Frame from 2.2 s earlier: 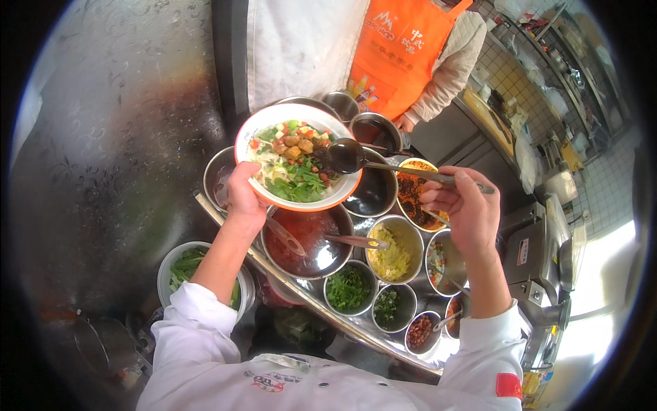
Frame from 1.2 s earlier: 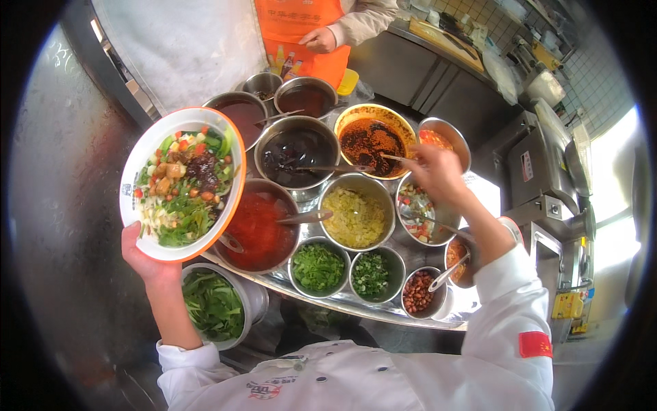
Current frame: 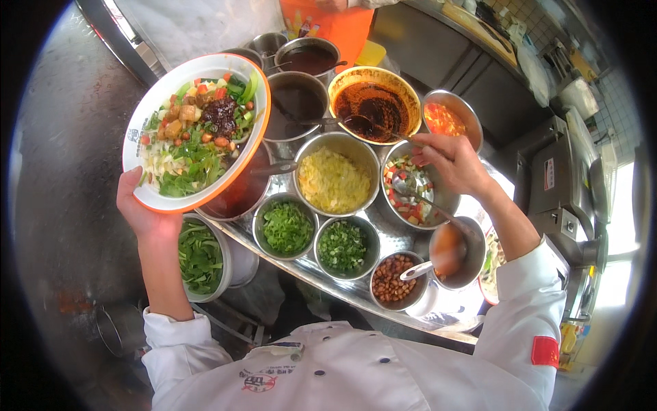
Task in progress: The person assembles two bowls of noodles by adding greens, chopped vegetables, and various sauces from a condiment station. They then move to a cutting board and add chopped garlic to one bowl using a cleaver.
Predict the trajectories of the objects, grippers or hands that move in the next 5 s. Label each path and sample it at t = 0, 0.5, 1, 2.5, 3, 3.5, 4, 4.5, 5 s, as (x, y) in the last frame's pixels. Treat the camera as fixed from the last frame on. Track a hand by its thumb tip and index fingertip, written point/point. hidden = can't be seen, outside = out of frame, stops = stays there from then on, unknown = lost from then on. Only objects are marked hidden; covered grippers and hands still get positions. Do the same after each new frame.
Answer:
orange-rimmed noodle bowl with meatballs and dark sauce: (196, 133) (203, 115) (206, 86) (244, 67) (255, 78) (268, 77) (246, 66) (224, 74) (244, 32)
chili oil ladle: (390, 133) (392, 132) (397, 121) (400, 129) (409, 125) (353, 84) (330, 106) (383, 88) (395, 114)
left hand: (136, 166)/(152, 141) (143, 152)/(161, 129) (153, 138)/(173, 117) (195, 116)/(210, 96) (222, 110)/(238, 92) (239, 102)/(260, 84) (221, 93)/(245, 75) (211, 105)/(229, 86) (223, 65)/(246, 58)
right hand: (427, 148)/(414, 140) (447, 130)/(431, 131) (455, 122)/(439, 123) (451, 124)/(435, 127) (468, 119)/(455, 119) (431, 157)/(413, 124) (382, 193)/(373, 173) (470, 122)/(445, 112) (435, 120)/(422, 122)

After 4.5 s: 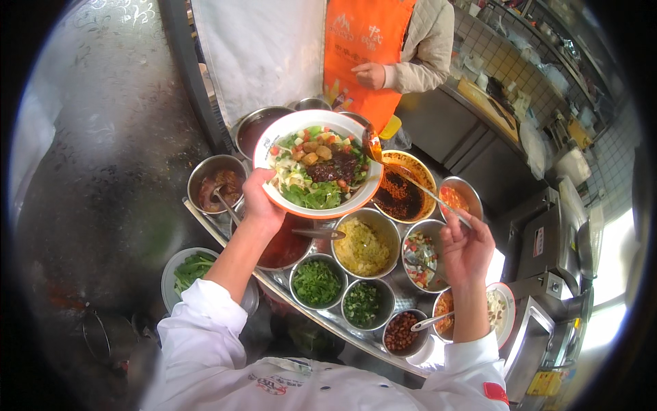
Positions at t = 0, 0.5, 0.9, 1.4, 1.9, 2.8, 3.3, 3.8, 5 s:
orange-rimmed noodle bowl with meatballs and dark sauce: (318, 164) (342, 133) (422, 125) (477, 119) (477, 119) hidden hidden hidden hidden
orange-rimmed noodle bowl with peanuts: (498, 312) (498, 312) (498, 312) (484, 316) (512, 313) (301, 314) (305, 334) (322, 312) (370, 280)
chili oil ladle: (413, 182) (413, 199) (417, 203) stops
left hand: (271, 169)/(284, 152) (288, 135)/(302, 129) (304, 89)/(318, 90) (312, 60)/(312, 75) (467, 313)/(454, 280) (264, 359)/(265, 322) (290, 386)/(282, 343) (304, 361)/(294, 321) (344, 304)/(349, 291)
right hand: (477, 219)/(460, 210) (448, 210)/(436, 210) (530, 303)/(527, 305) (483, 345)/(486, 332) (520, 354)/(520, 334) (465, 257)/(460, 256) (457, 272)/(451, 274) (475, 252)/(466, 256) (482, 237)/(476, 235)

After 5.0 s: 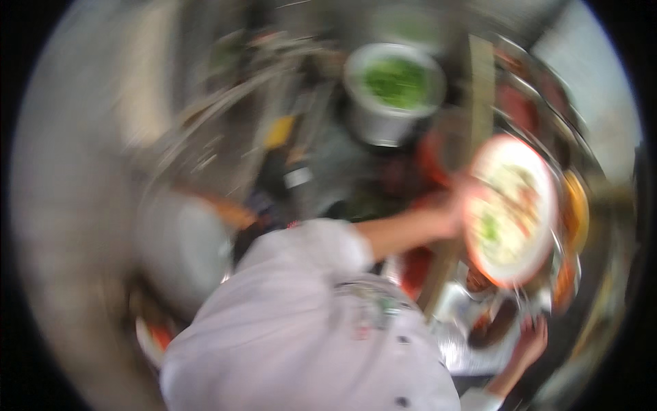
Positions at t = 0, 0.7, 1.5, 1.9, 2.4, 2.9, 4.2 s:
orange-rimmed noodle bowl with peanuts: (510, 211) (493, 198) (304, 234) (217, 303) (229, 291) (246, 276) (292, 170)
left hand: (482, 196)/(487, 197) (457, 170)/(471, 160) (265, 249)/(273, 226) (213, 352)/(206, 329) (246, 331)/(235, 313) (251, 319)/(244, 298) (247, 190)/(256, 173)
right hand: (542, 318)/(539, 312) (546, 330)/(544, 316) (507, 193)/(506, 176) (278, 162)/(263, 142) (147, 192)/(145, 186) (165, 191)/(165, 188) (455, 154)/(457, 141)

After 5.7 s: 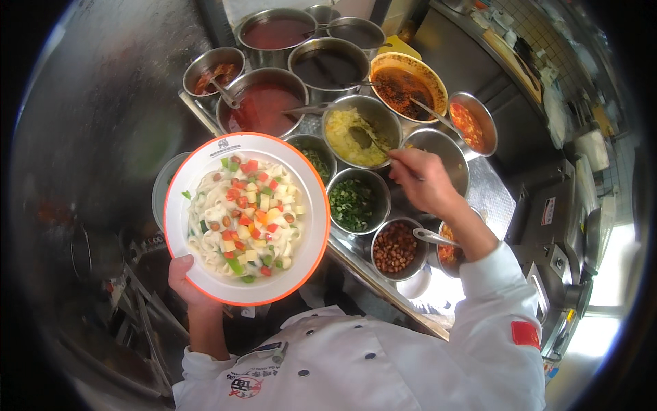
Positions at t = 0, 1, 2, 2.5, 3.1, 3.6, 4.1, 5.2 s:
orange-rimmed noodle bowl with peanuts: (246, 219) (267, 215) (250, 235) (250, 236) (224, 221) (245, 226) (265, 249) (176, 235)
steel vegetable serving ladle: (380, 147) (435, 198) (403, 207) (350, 222) (429, 167) (413, 277) (444, 278) (376, 115)
left hand: (185, 259)/(204, 214) (208, 259)/(210, 209) (201, 278)/(202, 231) (201, 280)/(207, 236) (166, 250)/(187, 218) (181, 251)/(203, 220) (200, 282)/(215, 236) (116, 276)/(143, 224)
right hand: (398, 160)/(393, 152) (481, 245)/(478, 229) (450, 195)/(433, 198) (425, 259)/(416, 252) (462, 177)/(452, 172) (432, 319)/(431, 309) (479, 292)/(465, 286) (313, 160)/(314, 160)

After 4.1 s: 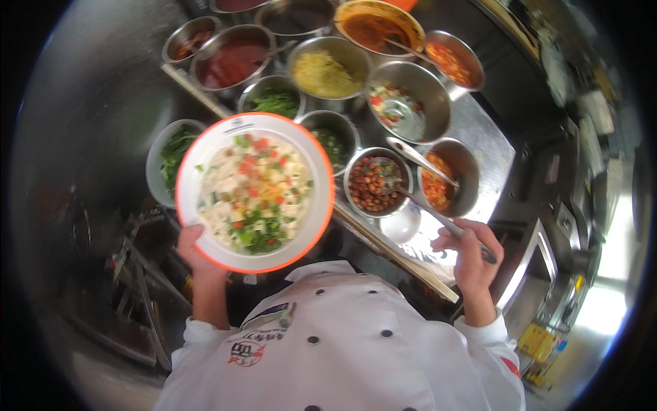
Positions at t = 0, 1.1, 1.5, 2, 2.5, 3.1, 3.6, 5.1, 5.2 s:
orange-rimmed noodle bowl with peanuts: (255, 192) (169, 182) (157, 190) (129, 208) (102, 130) (117, 71) (126, 76) (134, 40) (136, 41)
steel vegetable serving ladle: (431, 212) (376, 95) stops
left hand: (195, 227)/(209, 186) (118, 229)/(143, 182) (116, 233)/(137, 189) (96, 250)/(115, 199) (54, 194)/(80, 136) (82, 107)/(105, 82) (88, 109)/(110, 83) (95, 69)/(117, 52) (95, 71)/(118, 53)
right hand: (470, 228)/(455, 222) (295, 106)/(297, 107) (267, 79)/(264, 68) (60, 164)/(63, 147) outside outside outside outside outside

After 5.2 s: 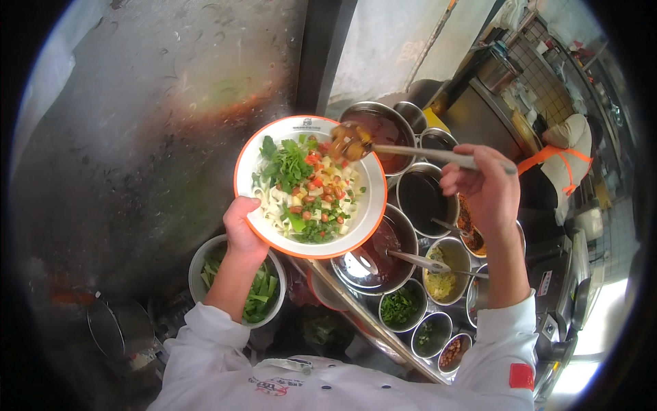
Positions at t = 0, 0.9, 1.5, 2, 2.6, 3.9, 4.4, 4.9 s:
orange-rimmed noodle bowl with peanuts: (310, 187) (310, 197) (309, 195) (300, 199) (314, 188) (332, 197) (410, 205) (418, 206)
chili oil ladle: hidden hidden hidden hidden hidden (476, 233) (479, 215) (477, 234)
long steel meat sauce ladle: (416, 152) (401, 170) (417, 167) (422, 168) (431, 147) (427, 183) hidden hidden
left hand: (251, 199)/(271, 176) (253, 212)/(274, 183) (250, 211)/(270, 182) (244, 217)/(260, 186) (260, 203)/(276, 178) (272, 222)/(291, 188) (363, 215)/(366, 173) (379, 211)/(385, 178)
right hand: (479, 151)/(458, 150) (469, 175)/(447, 170) (487, 179)/(467, 174) (431, 177)/(426, 168) (482, 154)/(470, 151) (494, 250)/(502, 246) (500, 229)/(496, 224) (502, 253)/(496, 246)

